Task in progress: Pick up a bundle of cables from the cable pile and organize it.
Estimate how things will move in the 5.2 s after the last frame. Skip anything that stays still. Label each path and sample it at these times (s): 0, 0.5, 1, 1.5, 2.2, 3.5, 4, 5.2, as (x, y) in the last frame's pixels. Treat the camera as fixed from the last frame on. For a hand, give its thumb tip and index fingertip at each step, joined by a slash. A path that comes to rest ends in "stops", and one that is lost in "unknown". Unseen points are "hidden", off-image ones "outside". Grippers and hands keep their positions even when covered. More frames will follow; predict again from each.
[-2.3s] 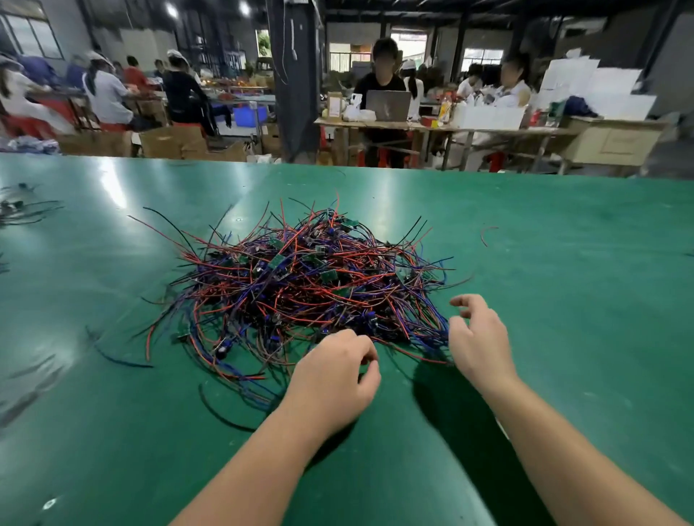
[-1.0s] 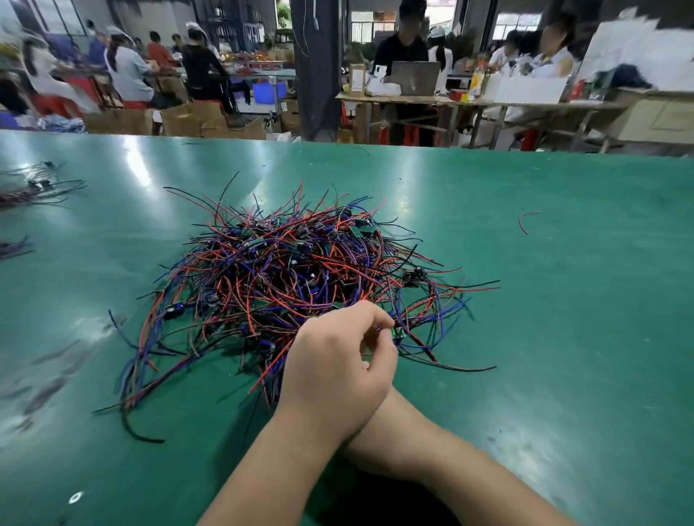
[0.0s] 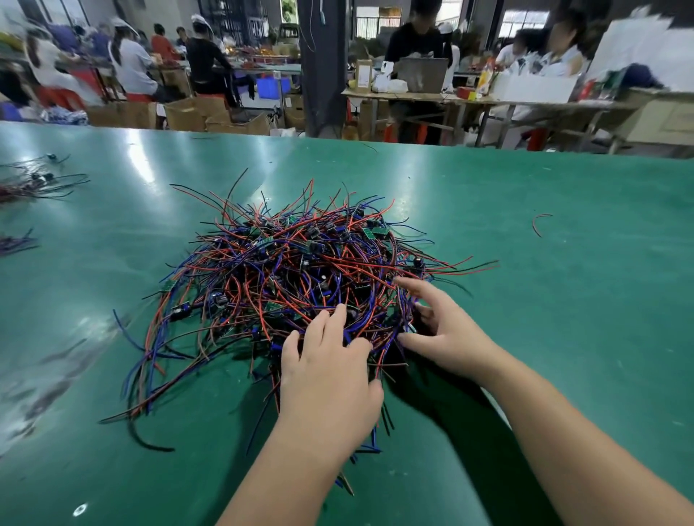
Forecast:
small circuit board with four colored wires: hidden (451, 296) (546, 336) (564, 338) (528, 356) (561, 339) (543, 344) (525, 433)
left hand: (382, 364)/(372, 328) (349, 276)/(404, 321) (441, 346)/(497, 413) (404, 373)/(358, 399) (365, 375)/(380, 354) (457, 296)/(457, 302) (517, 287)/(531, 323) (548, 451)/(542, 456)
right hand: (397, 338)/(383, 286) (472, 299)/(456, 292) (563, 355)/(549, 351) (579, 357)/(566, 353) (546, 375)/(533, 372) (581, 360)/(565, 355) (565, 362)/(548, 354) (555, 359)/(552, 357)

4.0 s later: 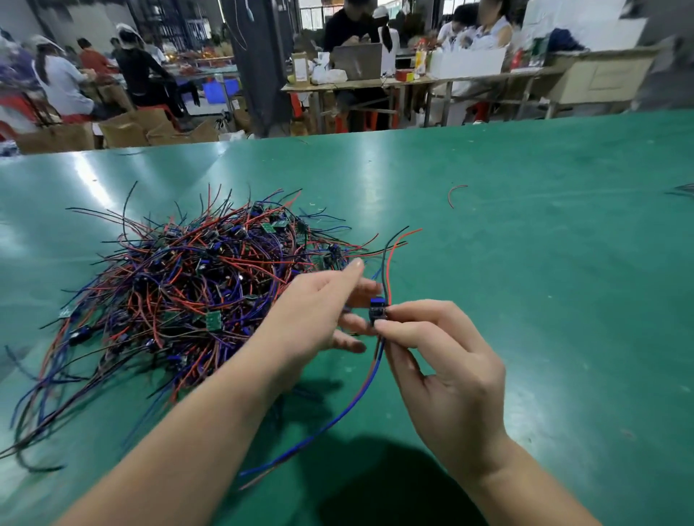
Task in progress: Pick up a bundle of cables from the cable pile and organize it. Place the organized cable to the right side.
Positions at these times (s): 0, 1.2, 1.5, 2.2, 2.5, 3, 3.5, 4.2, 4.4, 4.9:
small circuit board with four colored wires: (377, 310) (306, 422) (325, 442) (166, 420) (314, 399) (320, 440) (341, 493) (466, 332) (500, 326) (487, 317)
left hand: (364, 260)/(383, 292) (381, 407)/(382, 412) (391, 428)/(394, 415) (317, 345)/(314, 341) (384, 399)/(383, 373) (389, 400)/(381, 398) (405, 460)/(393, 451) (298, 324)/(303, 325) (259, 325)/(259, 308) (215, 328)/(215, 300)
right hand: (396, 323)/(382, 319) (408, 321)/(411, 320) (447, 297)/(445, 293) (367, 379)/(350, 348) (382, 331)/(371, 332) (390, 336)/(388, 338) (438, 300)/(440, 311) (485, 323)/(487, 315) (520, 317)/(528, 321) (487, 322)/(497, 293)

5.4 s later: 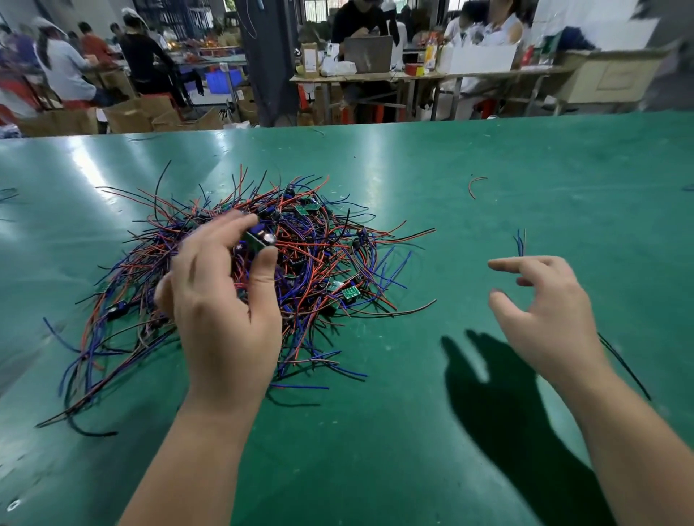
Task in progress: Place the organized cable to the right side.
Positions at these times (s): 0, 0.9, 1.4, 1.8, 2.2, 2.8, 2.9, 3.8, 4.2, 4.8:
small circuit board with four colored wires: (258, 239) (390, 305) (407, 335) (406, 347) (422, 352) (430, 368) (431, 374) (426, 413) (351, 302) (321, 274)
left hand: (268, 243)/(257, 221) (380, 302)/(420, 287) (397, 318)/(421, 326) (406, 326)/(407, 351) (422, 340)/(430, 345) (445, 383)/(432, 372) (442, 388)/(431, 379) (443, 436)/(454, 412) (335, 307)/(346, 283) (302, 277)/(306, 267)
right hand: (493, 292)/(485, 265) (419, 387)/(421, 333) (449, 347)/(424, 294) (409, 366)/(410, 349) (436, 329)/(442, 317) (423, 345)/(423, 353) (419, 363)/(420, 373) (479, 269)/(463, 291) (416, 363)/(399, 369) (448, 329)/(437, 434)

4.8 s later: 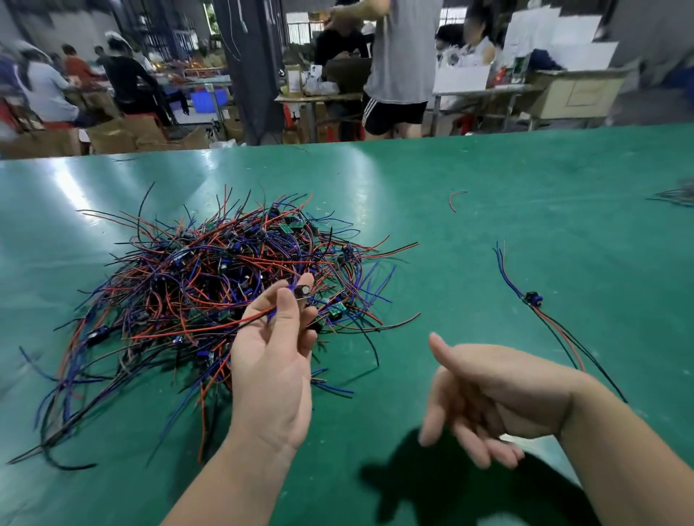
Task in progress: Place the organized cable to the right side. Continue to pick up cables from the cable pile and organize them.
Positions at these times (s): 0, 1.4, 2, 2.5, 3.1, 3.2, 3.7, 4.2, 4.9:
small circuit board with four colored wires: (300, 293) (442, 443) (397, 374) (505, 286) (525, 305) stops
small circuit board with four colored wires: hidden hidden hidden hidden hidden hidden (274, 303) (338, 259) (392, 310)
left hand: (285, 295)/(289, 285) (451, 430)/(453, 434) (384, 345)/(400, 361) (392, 353)/(404, 341) (292, 328)/(283, 311) (300, 302)/(287, 324) (248, 315)/(269, 308) (316, 290)/(313, 273) (388, 337)/(390, 340)
right hand: (428, 341)/(422, 447) (449, 305)/(445, 312) (387, 383)/(406, 373) (512, 286)/(507, 279) (463, 292)/(457, 287) (436, 303)/(427, 299) (416, 334)/(406, 332) (378, 345)/(359, 339) (404, 316)/(385, 309)

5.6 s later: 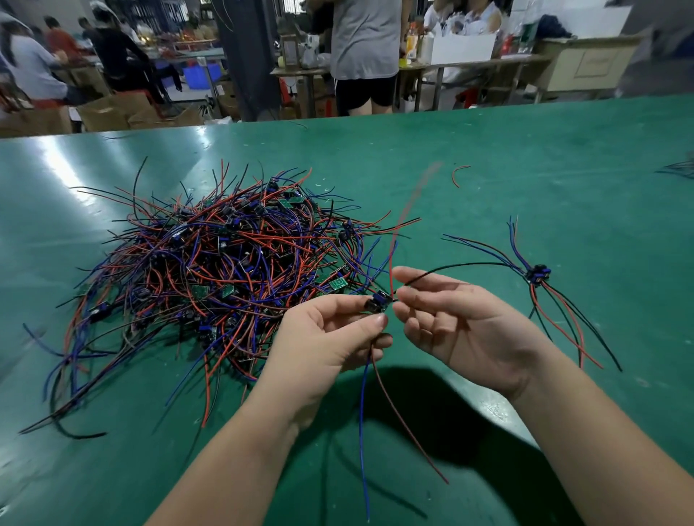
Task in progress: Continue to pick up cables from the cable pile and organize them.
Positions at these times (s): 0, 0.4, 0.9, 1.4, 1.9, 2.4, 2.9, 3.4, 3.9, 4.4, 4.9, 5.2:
small circuit board with four colored wires: (378, 303) (391, 325) (408, 352) (418, 413) (356, 306) (421, 318) (387, 334) (407, 338) (417, 355) (435, 374) (389, 327) (432, 289)
left hand: (387, 323)/(376, 303) (403, 328)/(393, 327) (418, 359)/(420, 352) (431, 397)/(452, 391) (383, 304)/(357, 291) (376, 340)/(409, 316) (403, 326)/(410, 314) (413, 332)/(420, 337) (426, 346)/(431, 356) (438, 367)/(438, 375) (372, 308)/(405, 321) (376, 297)/(425, 314)
right hand: (417, 301)/(394, 278) (395, 316)/(385, 310) (442, 275)/(436, 273) (468, 248)/(442, 261) (393, 310)/(379, 304) (415, 296)/(397, 284) (405, 306)/(389, 284) (414, 310)/(398, 288) (418, 334)/(405, 337) (458, 273)/(461, 274) (380, 333)/(393, 321) (421, 291)/(430, 286)

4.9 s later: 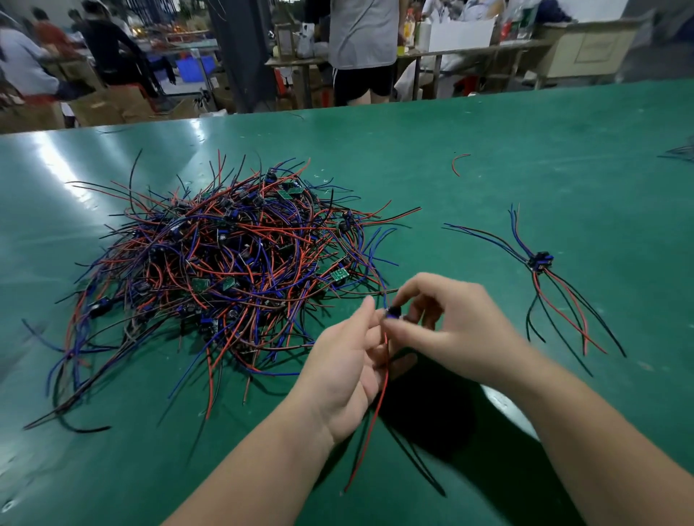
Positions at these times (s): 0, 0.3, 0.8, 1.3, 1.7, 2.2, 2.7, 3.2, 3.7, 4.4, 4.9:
small circuit board with four colored wires: (391, 316) (435, 276) (514, 267) (526, 266) stops
small circuit board with four colored wires: hidden hidden hidden hidden hidden (275, 251) (337, 313) (358, 313) (382, 299) (425, 333) (413, 351)
green circuit board with colored wires: hidden hidden hidden hidden hidden (262, 233) (376, 290) (365, 265) (296, 295) stops
left hand: (374, 297)/(407, 310) (378, 286)/(427, 303) (408, 295)/(440, 329) (319, 284)/(317, 255) (228, 315)/(255, 271) (263, 240)/(250, 227) (384, 294)/(380, 275) (347, 276)/(356, 287) (399, 306)/(385, 280) (431, 335)/(441, 356) (419, 356)/(420, 353)
right hand: (382, 322)/(396, 310) (423, 279)/(432, 274) (517, 266)/(517, 262) (446, 281)/(438, 267) (404, 305)/(389, 300) (405, 302)/(386, 294) (376, 298)/(368, 278) (406, 281)/(396, 248) (435, 251)/(444, 249) (458, 243)/(449, 240) (477, 233)/(463, 251)

